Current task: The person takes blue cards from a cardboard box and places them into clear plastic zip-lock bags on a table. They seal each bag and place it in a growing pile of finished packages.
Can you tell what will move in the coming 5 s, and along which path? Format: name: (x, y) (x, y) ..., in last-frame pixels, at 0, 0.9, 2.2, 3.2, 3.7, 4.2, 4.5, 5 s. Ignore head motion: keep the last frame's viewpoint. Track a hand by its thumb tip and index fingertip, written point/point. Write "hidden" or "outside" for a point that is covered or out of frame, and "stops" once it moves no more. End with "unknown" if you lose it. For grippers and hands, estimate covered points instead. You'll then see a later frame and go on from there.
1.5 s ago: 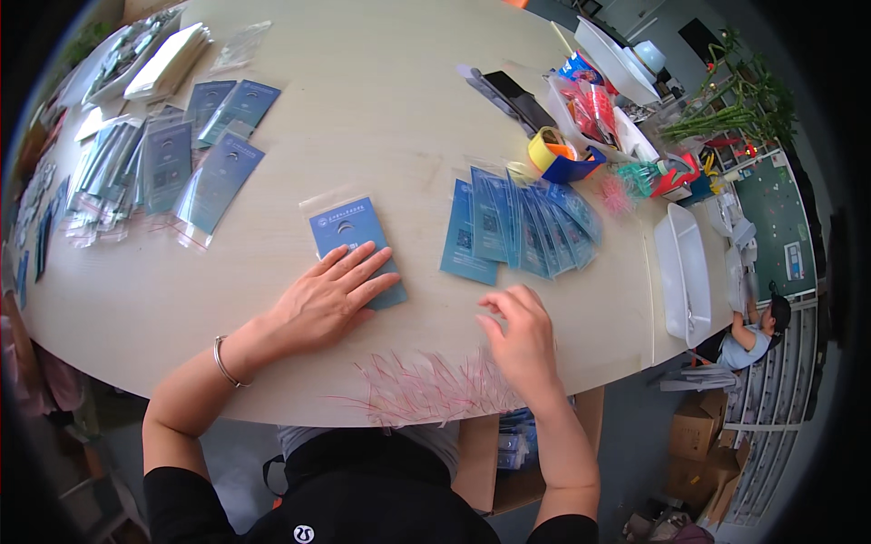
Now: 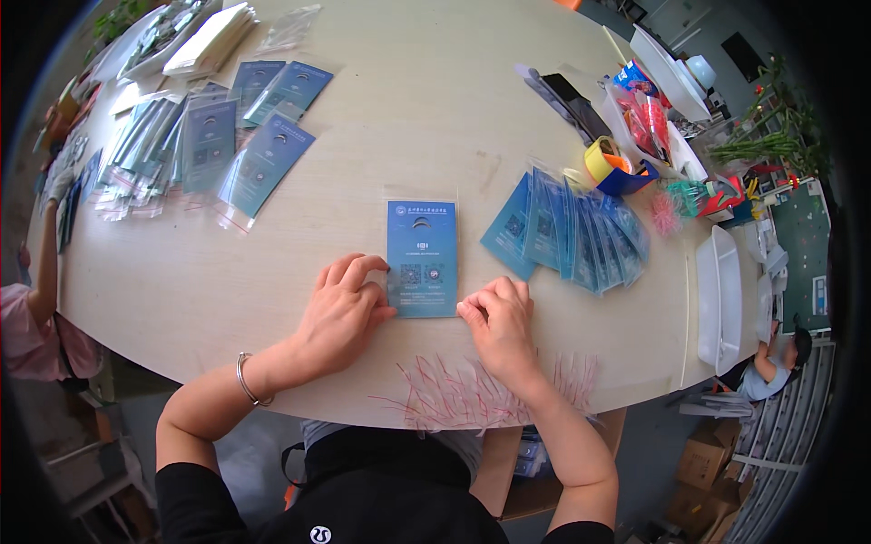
blue card in clear plastic bag: (422, 258) (444, 243) (515, 242) stops
blue card in clear plastic bag: (265, 165) (265, 165) (426, 250) (423, 250) (422, 254) (427, 258) stops
thin red and clear peel-off strip: (233, 224) (233, 224) (428, 325) (615, 396) hidden hidden hidden hidden
left hand: (386, 314)/(375, 307) (363, 319)/(387, 282) (430, 297)/(457, 262) (426, 296)/(448, 254) (423, 302)/(442, 246) (412, 321)/(415, 296) (388, 329)/(385, 316) (391, 316)/(384, 309)
right hand: (457, 308)/(465, 310) (452, 333)/(475, 288) (474, 331)/(473, 309) (609, 394)/(614, 395) (516, 325)/(525, 308) (466, 320)/(468, 315) stops

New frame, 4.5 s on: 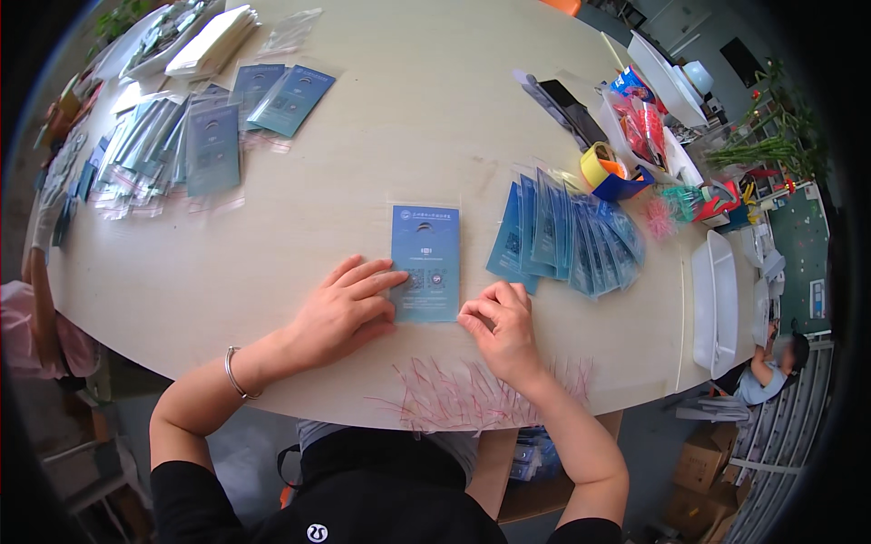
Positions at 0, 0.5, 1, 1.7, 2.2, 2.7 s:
blue card in clear plastic bag: (425, 262) (429, 264) (429, 263) (440, 258) (468, 233) (468, 233)
left hand: (385, 331)/(381, 318) (387, 318)/(381, 311) (386, 315)/(383, 309) (346, 339)/(368, 315) unknown
right hand: (461, 317)/(465, 313) (459, 319)/(467, 319) (462, 318)/(469, 316) (469, 334)/(468, 299) (344, 212)/(338, 177) (264, 156)/(271, 122)

